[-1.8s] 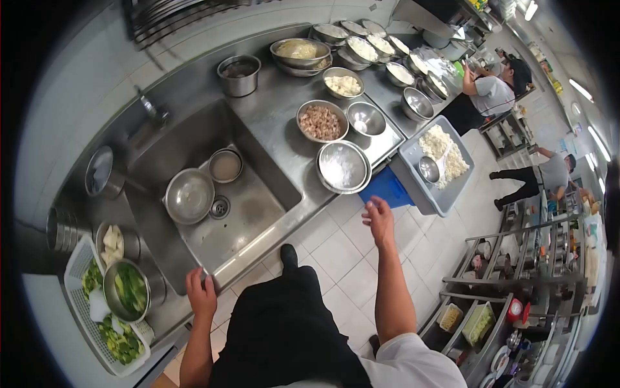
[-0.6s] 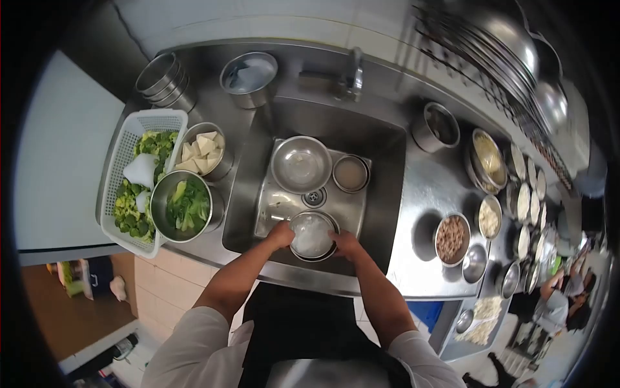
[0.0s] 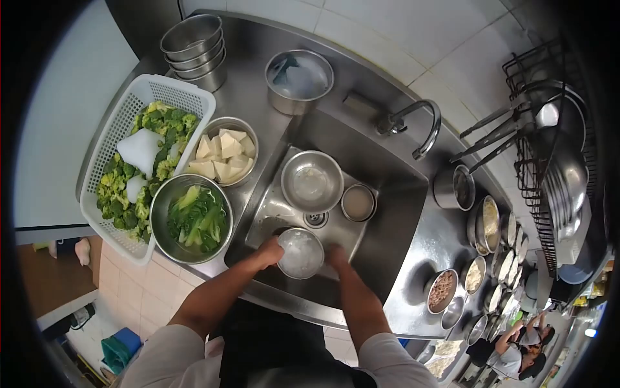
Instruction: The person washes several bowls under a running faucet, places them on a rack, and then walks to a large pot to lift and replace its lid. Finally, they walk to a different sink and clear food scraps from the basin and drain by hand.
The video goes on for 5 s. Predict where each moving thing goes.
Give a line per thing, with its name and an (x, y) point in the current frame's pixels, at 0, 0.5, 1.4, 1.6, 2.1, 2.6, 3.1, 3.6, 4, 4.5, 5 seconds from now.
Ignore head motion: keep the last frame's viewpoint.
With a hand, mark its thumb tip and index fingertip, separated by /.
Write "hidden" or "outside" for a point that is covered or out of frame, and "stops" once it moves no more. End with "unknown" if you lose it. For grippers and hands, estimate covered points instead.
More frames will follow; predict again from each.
steel bowl with white residue: (299, 253) (314, 227) (364, 202) (364, 196) (360, 194) (358, 184) (358, 182) (352, 176) (352, 189) (359, 180) (358, 191)
left hand: (283, 250)/(288, 244) (297, 228)/(299, 215) (348, 193)/(349, 178) (346, 190)/(346, 176) (346, 201)/(347, 186) (344, 192)/(345, 181) (342, 184)/(341, 176) (330, 169)/(340, 169) (354, 167)/(353, 178) (349, 164)/(342, 161) (344, 193)/(346, 194)
right hand: (327, 254)/(328, 248) (406, 134)/(403, 122) (370, 177)/(365, 173) (370, 179)/(363, 175) (341, 188)/(341, 185) (343, 199)/(340, 190) (351, 208)/(349, 197) (372, 167)/(370, 168) (357, 163)/(356, 157) (360, 177)/(358, 177) (347, 212)/(343, 195)

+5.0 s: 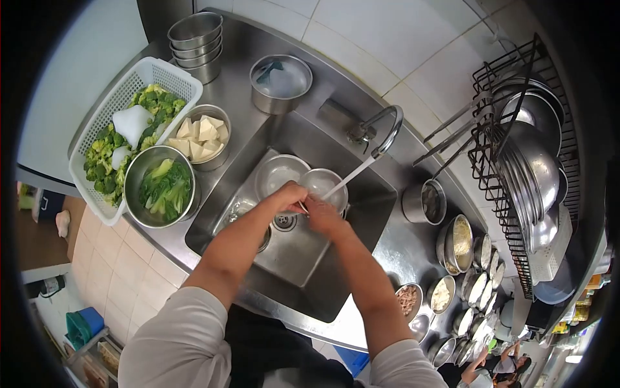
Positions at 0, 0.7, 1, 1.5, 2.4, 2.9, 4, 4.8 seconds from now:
steel bowl with white residue: (323, 192) (346, 225) (387, 230) (407, 250) stops
small steel bowl: (247, 229) (253, 231) (251, 229) (245, 231) (311, 181) (310, 199) (325, 199) (419, 250)
left hand: (308, 193)/(311, 194) (271, 249)/(261, 245) (276, 231)/(264, 235) (263, 234)/(259, 231) (297, 167)/(303, 174) (309, 168)/(304, 181) (310, 199)/(315, 191) (285, 260)/(283, 257)
right hand: (310, 212)/(309, 196) (361, 209)/(359, 213) (389, 244)/(391, 242) (402, 267)/(412, 264) (304, 190)/(305, 177) (320, 177)/(321, 183) (311, 202)/(314, 198) (426, 265)/(423, 254)

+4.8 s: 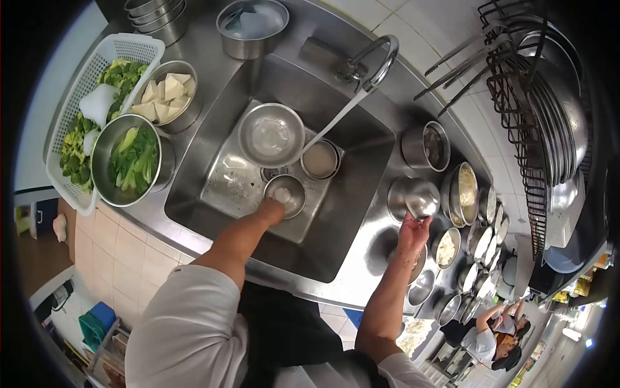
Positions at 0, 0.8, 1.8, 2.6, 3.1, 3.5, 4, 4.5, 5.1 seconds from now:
small steel bowl: (421, 199) (429, 221) stops
medium steel bowl: (285, 196) (300, 174) (301, 147) (318, 145) (336, 172) (361, 219) (376, 242) (379, 258) (376, 254)
shiny steel bowl: (420, 287) (420, 287) (420, 287) (420, 287) (420, 287) (420, 287) (420, 287) (424, 293) (342, 220)
left hand: (277, 217)/(276, 213) (290, 154)/(292, 160) (298, 107)/(292, 126) (295, 150)/(303, 129) (333, 154)/(323, 167) (348, 174)/(345, 185) (370, 216)/(364, 218) (371, 248)/(355, 216) (327, 173)/(336, 189)
right hand: (431, 216)/(428, 203) (325, 183)/(323, 174) (312, 116)/(312, 126) (310, 128)/(311, 115) (322, 193)/(323, 187) (381, 229)/(377, 221) (399, 262)/(399, 254) (408, 298)/(407, 298) (343, 258)/(341, 251)

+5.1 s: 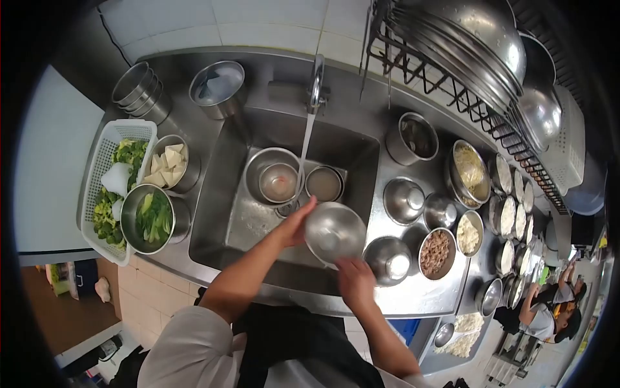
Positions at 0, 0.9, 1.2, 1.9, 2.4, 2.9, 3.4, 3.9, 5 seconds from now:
shiny steel bowl: (334, 233) (301, 168) (299, 170) (290, 162) (294, 173) (314, 190) (422, 197) (404, 206) (404, 206)
steel bowl with pink residue: (278, 181) (278, 181) (278, 181) (278, 181) (278, 181) (278, 181) (279, 183) (281, 193) (303, 166)
left hand: (312, 195)/(327, 207) (283, 174)/(287, 157) (282, 177)/(289, 167) (264, 156)/(284, 163) (284, 152)/(284, 156) (284, 175)/(294, 179) (275, 199)/(276, 192) (279, 196)/(278, 195) (283, 165)/(292, 167)
right hand: (344, 269)/(341, 262) (286, 155)/(282, 159) (285, 161)/(281, 165) (293, 142)/(290, 145) (291, 155)/(293, 149) (333, 183)/(325, 182) (432, 212)/(423, 203) (348, 203)/(341, 202) (286, 178)/(293, 179)

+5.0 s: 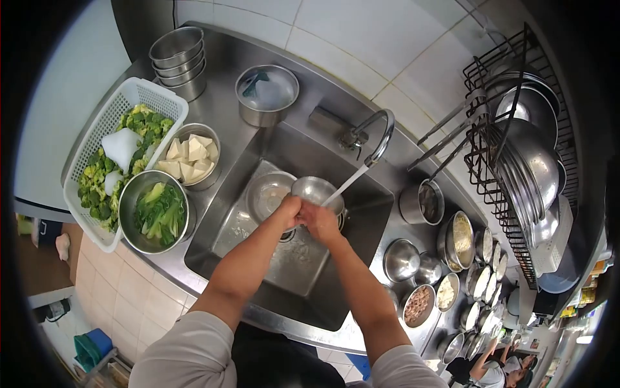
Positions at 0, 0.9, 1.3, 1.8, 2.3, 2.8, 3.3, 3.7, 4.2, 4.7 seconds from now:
steel bowl with pink residue: (317, 198) (317, 221) (351, 234) (370, 290) (371, 302) (355, 303) (370, 309) (378, 308) stops
small deep steel bowl: (325, 219) (325, 219) (325, 219) (325, 219) (325, 219) (325, 219) (325, 219) (325, 219) (324, 220) (306, 236)
left hand: (303, 194)/(309, 198) (313, 199)/(306, 208) (332, 203)/(338, 211) (366, 255)/(364, 263) (371, 279)/(368, 270) (344, 276)/(344, 271) (376, 290)/(366, 273) (377, 302)/(378, 282) (304, 230)/(305, 225) (306, 226)/(304, 228)
right hand: (308, 210)/(312, 212) (319, 232)/(319, 231) (375, 237)/(374, 230) (388, 318)/(399, 308) (389, 313)/(398, 306) (367, 303)/(379, 290) (406, 320)/(401, 314) (396, 320)/(402, 314) (375, 308)/(383, 297) (325, 274)/(327, 265)

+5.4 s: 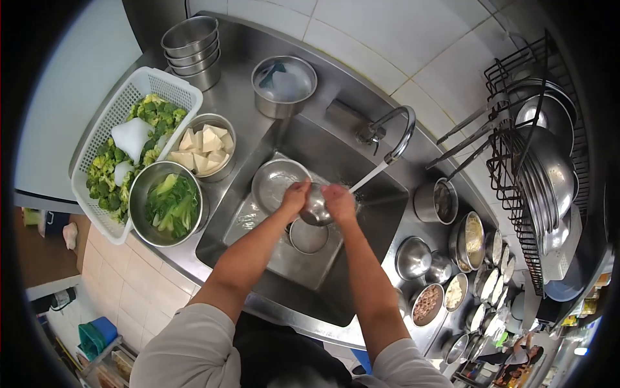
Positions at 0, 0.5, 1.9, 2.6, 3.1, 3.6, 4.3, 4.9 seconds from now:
small deep steel bowl: (317, 204) (336, 210) (346, 223) (427, 258) (427, 249) stops
small deep steel bowl: (308, 236) (308, 236) (308, 236) (310, 233) (319, 237) (315, 210) (312, 206) (310, 209)
left hand: (307, 178)/(307, 189) (318, 213)/(324, 195) (339, 203)/(340, 198) (297, 246)/(296, 242) (321, 227)/(319, 231) (311, 198)/(313, 199) (314, 194)/(313, 194) (319, 176)/(311, 186)
right hand: (321, 188)/(321, 193) (320, 203)/(323, 205) (367, 225)/(360, 224) (435, 271)/(441, 266) (384, 249)/(389, 238) (322, 182)/(319, 180) (332, 189)/(332, 186) (330, 188)/(330, 186)

